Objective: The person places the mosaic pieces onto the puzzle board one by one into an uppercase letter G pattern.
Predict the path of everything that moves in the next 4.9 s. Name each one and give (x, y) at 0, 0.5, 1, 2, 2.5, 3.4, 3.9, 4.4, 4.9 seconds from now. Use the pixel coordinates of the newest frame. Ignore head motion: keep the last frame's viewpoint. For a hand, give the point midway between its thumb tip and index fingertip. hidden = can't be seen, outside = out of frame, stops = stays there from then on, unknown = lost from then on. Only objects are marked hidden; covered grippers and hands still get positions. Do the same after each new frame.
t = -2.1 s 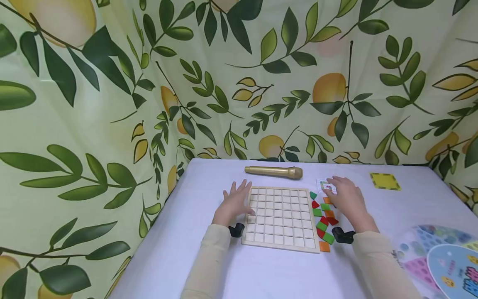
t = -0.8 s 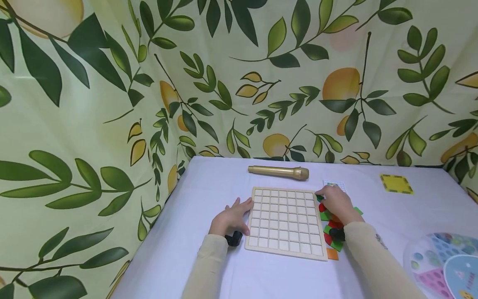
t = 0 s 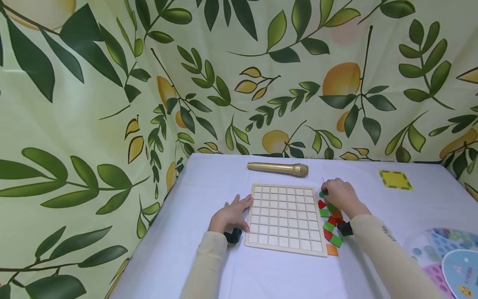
dark green quarter-circle tile: (323, 194) (293, 185) (269, 193) stops
light green square tile: (332, 208) (332, 208) (332, 208) (332, 208) (332, 207) (333, 207) (333, 203) (316, 193) (283, 193)
right hand: (326, 197) (295, 188) (273, 196) (268, 197) (307, 188) (334, 211) (332, 209) (316, 197) (285, 198)

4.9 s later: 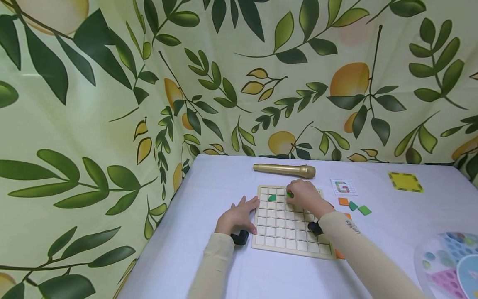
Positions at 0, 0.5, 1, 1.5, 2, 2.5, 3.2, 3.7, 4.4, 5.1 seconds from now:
light green square tile: (290, 194) (280, 197) stops
orange square tile: (344, 201) (344, 201) (344, 201) (344, 201) (344, 201) (341, 198) (299, 194) (290, 198) stops
right hand: (292, 199) (280, 200) (285, 196) (330, 195) (346, 206) (342, 203) (301, 200) (292, 203) (312, 197) (356, 210)

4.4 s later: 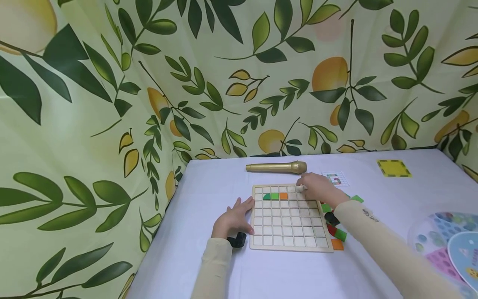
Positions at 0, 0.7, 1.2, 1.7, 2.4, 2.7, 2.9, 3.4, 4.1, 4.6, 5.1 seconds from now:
dark green quarter-circle tile: (344, 197) (345, 197) (344, 196) (342, 195) (340, 193) (322, 187) (305, 188) (292, 194) stops
right hand: (304, 192) (347, 201) (347, 203) unknown

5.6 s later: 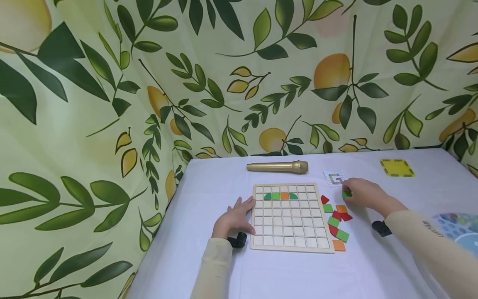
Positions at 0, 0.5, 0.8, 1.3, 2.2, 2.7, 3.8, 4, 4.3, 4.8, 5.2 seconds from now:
light green square tile: (347, 192) (297, 190) (275, 197) (267, 202) stops
orange square tile: (341, 208) (341, 208) (341, 208) (341, 208) (341, 208) (341, 208) (340, 202) (339, 203) (330, 197) (285, 198) (269, 208)
right hand: (348, 201) (299, 194) (279, 201) (268, 206) (291, 198) (333, 205) (341, 210) (341, 210) (332, 204) (289, 202) (271, 213)

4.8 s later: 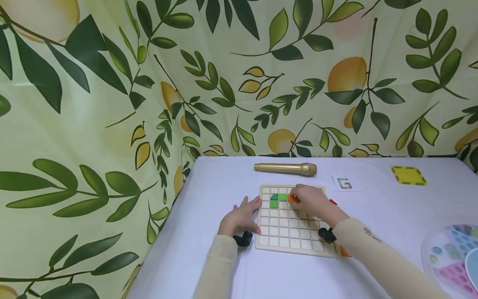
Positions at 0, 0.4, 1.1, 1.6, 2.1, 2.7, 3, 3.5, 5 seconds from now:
orange square tile: (293, 199) (276, 209) stops
light green square tile: (336, 212) (336, 212) (336, 212) (336, 212) (336, 211) (335, 210) (335, 207) (285, 211) (274, 220)
right hand: (296, 204) (278, 214) (275, 215) (294, 207) (334, 213) (338, 214) (336, 211) (287, 214) (320, 203)

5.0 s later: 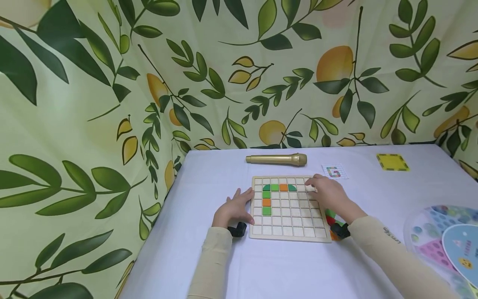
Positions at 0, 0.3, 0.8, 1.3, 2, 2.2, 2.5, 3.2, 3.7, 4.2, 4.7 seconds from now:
red quarter-circle tile: (322, 191) (322, 191) (322, 189) (291, 198) (267, 219) stops
right hand: (310, 192) (324, 192) (323, 194) (293, 202) (267, 223) (266, 222) (267, 221) (309, 202) (338, 212) (344, 222) (343, 226)

